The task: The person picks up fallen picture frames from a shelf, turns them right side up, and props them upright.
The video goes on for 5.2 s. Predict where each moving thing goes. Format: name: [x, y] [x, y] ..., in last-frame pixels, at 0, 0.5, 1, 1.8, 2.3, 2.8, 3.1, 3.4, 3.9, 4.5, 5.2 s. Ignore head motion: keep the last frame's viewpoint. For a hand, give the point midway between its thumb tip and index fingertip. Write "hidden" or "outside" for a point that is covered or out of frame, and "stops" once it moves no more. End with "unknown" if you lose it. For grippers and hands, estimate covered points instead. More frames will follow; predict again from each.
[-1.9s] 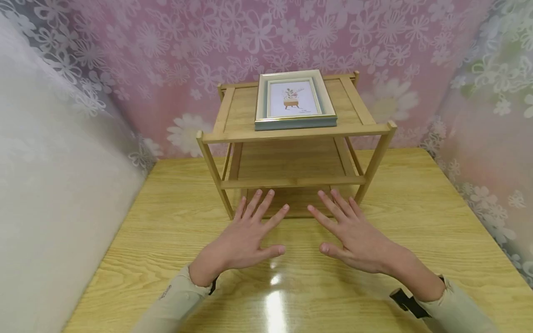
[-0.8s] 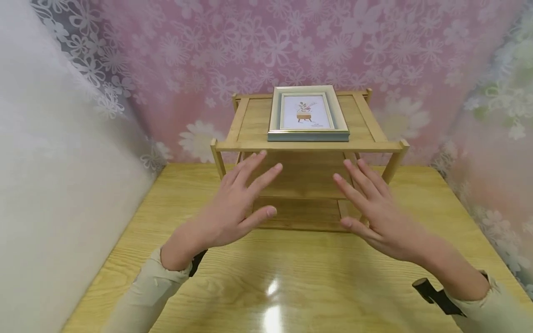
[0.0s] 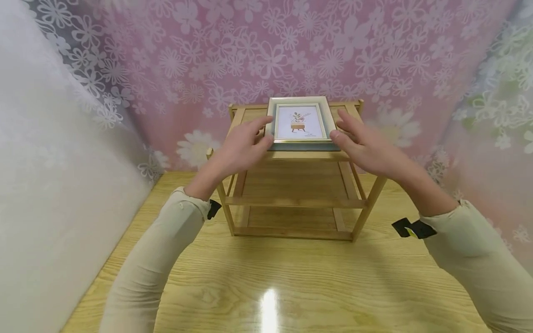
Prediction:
cream and blue picture frame with plant print: [301, 123] [300, 123] [301, 122] [300, 109] [300, 106] [300, 101] [301, 99] [302, 95] [303, 92] [306, 90] [308, 91]
left hand: [279, 127] [271, 136] [276, 137] [278, 128] [276, 129] stops

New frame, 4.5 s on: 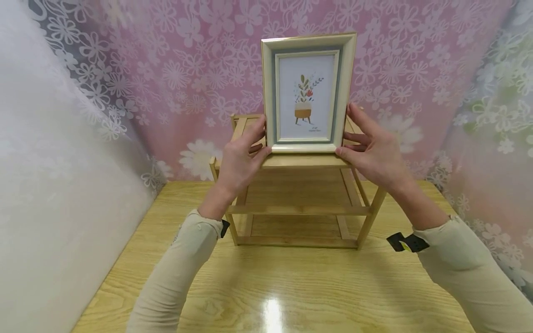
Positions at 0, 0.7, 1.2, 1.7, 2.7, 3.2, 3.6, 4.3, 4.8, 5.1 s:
cream and blue picture frame with plant print: [306, 96] [308, 98] [307, 97] [308, 97] [306, 96] [308, 95] [309, 96] [315, 94] [319, 94] [320, 94]
left hand: [274, 133] [274, 133] [275, 135] [275, 137] [277, 137] [282, 138] [286, 139] [296, 139] stops
right hand: [347, 128] [348, 127] [342, 133] [340, 131] [337, 127] [337, 125] [337, 123] [338, 119] stops

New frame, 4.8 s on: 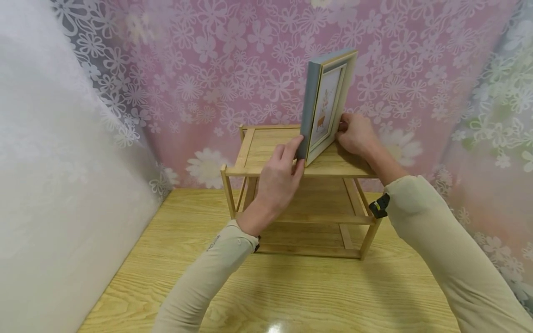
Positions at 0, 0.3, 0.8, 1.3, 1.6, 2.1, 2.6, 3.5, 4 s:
right hand: [341, 129] [340, 129] [338, 126] [348, 111] [359, 79] [318, 75] [317, 78] [322, 78] [326, 78]

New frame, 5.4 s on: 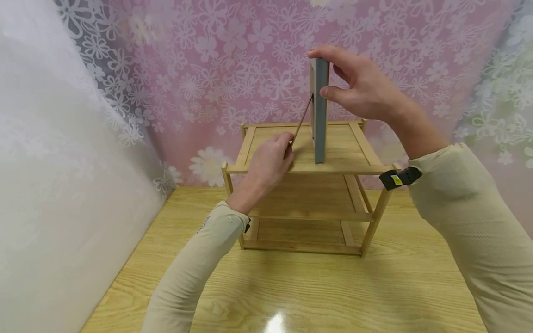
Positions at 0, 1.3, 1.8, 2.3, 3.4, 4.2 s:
cream and blue picture frame with plant print: [319, 107] [309, 110] [306, 110] [307, 110] [311, 110] [316, 110]
left hand: [298, 146] [290, 147] [294, 140] [294, 141] [292, 135] [293, 132]
right hand: [321, 76] [300, 80] [294, 81] [295, 80] [290, 79] [288, 78]

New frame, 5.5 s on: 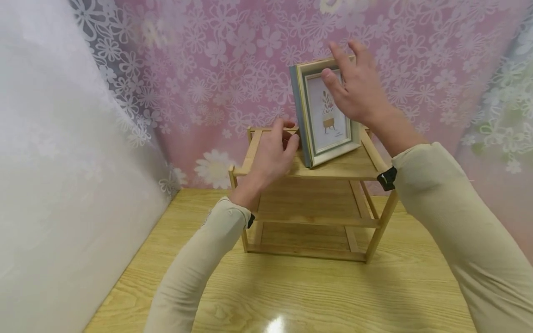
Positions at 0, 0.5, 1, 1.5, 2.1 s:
left hand: [301, 131] [314, 135] [311, 134] [307, 135] [303, 134]
right hand: [332, 57] [358, 53] [358, 62] [362, 64] [367, 67]

